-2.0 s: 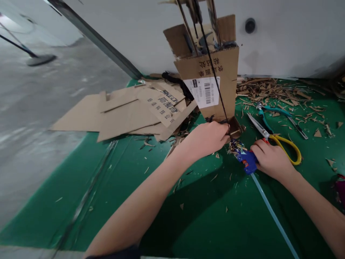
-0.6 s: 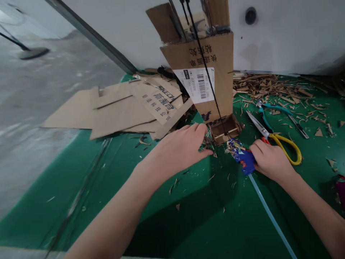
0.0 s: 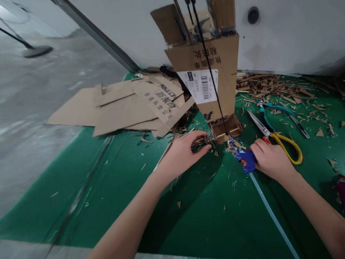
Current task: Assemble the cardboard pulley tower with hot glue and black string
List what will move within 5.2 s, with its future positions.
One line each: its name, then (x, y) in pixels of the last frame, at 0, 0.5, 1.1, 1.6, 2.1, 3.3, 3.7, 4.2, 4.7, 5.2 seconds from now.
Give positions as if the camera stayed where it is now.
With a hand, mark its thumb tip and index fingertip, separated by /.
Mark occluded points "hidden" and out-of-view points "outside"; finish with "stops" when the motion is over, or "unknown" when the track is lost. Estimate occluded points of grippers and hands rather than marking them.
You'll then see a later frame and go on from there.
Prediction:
blue hot glue gun: (245, 158) (245, 159) (246, 159) (246, 158) (249, 151) (250, 153) (250, 156) (250, 153) (249, 158) (247, 159)

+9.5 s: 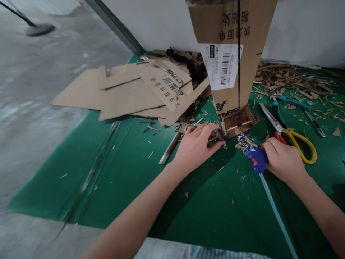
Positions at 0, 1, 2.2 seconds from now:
blue hot glue gun: (257, 157) (257, 155) (277, 129)
right hand: (264, 151)/(266, 152) (264, 152)/(266, 153) (264, 136)/(267, 140)

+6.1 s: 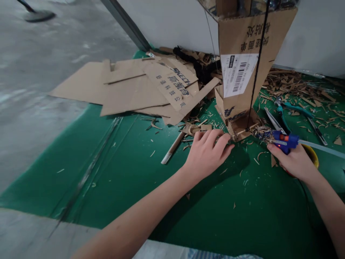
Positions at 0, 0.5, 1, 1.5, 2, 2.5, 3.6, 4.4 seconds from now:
blue hot glue gun: (282, 140) (283, 138) (280, 139) (278, 147) (272, 147) (271, 151) (264, 159) (263, 161)
left hand: (230, 144)/(227, 139) (228, 139)/(225, 135) (225, 136)/(225, 135) (230, 142)/(225, 133) (230, 142)/(225, 134) (230, 140)/(223, 134) (226, 129)/(222, 139) (225, 129)/(222, 140)
right hand: (268, 143)/(270, 147) (266, 143)/(275, 155) (265, 145)/(270, 154) (262, 150)/(267, 155) (259, 150)/(267, 155) (263, 152)/(268, 155) (270, 159)/(268, 157) (268, 160)/(268, 159)

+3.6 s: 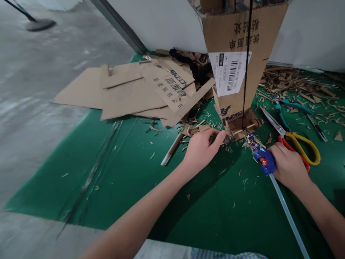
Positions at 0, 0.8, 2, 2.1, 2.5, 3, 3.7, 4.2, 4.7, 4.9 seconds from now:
blue hot glue gun: (264, 159) (263, 161) (297, 131) (307, 127) (306, 127) (300, 129) (299, 131) (305, 124) (303, 117) (303, 113)
left hand: (224, 131)/(222, 140) (224, 130)/(221, 141) (225, 141)/(224, 127) (230, 141)/(228, 128) (236, 134)/(235, 131) (235, 134)/(235, 132) (231, 132)/(231, 134) (232, 133)/(228, 137) (236, 141)/(238, 140) (242, 148)/(241, 147)
right hand: (270, 159)/(268, 157) (267, 160)/(268, 159) (299, 140)/(303, 122) (305, 138)/(311, 121) (306, 140)/(315, 122) (301, 141)/(309, 125) (300, 141)/(308, 125) (305, 137)/(313, 120) (308, 127)/(309, 112) (310, 124)/(311, 108)

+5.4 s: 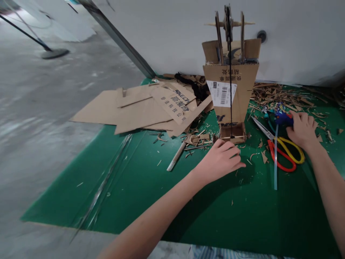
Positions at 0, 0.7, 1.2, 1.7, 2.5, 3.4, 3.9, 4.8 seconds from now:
left hand: (243, 164)/(236, 162) (225, 141)/(225, 137) (225, 139)/(225, 139) (228, 140)/(228, 140) stops
right hand: (289, 126)/(291, 111) (269, 161)/(269, 160) (264, 161)/(265, 165) (248, 142)/(241, 142) (241, 139)/(233, 135) (238, 144)/(232, 141) (241, 148)/(234, 147) (239, 143)/(234, 141)

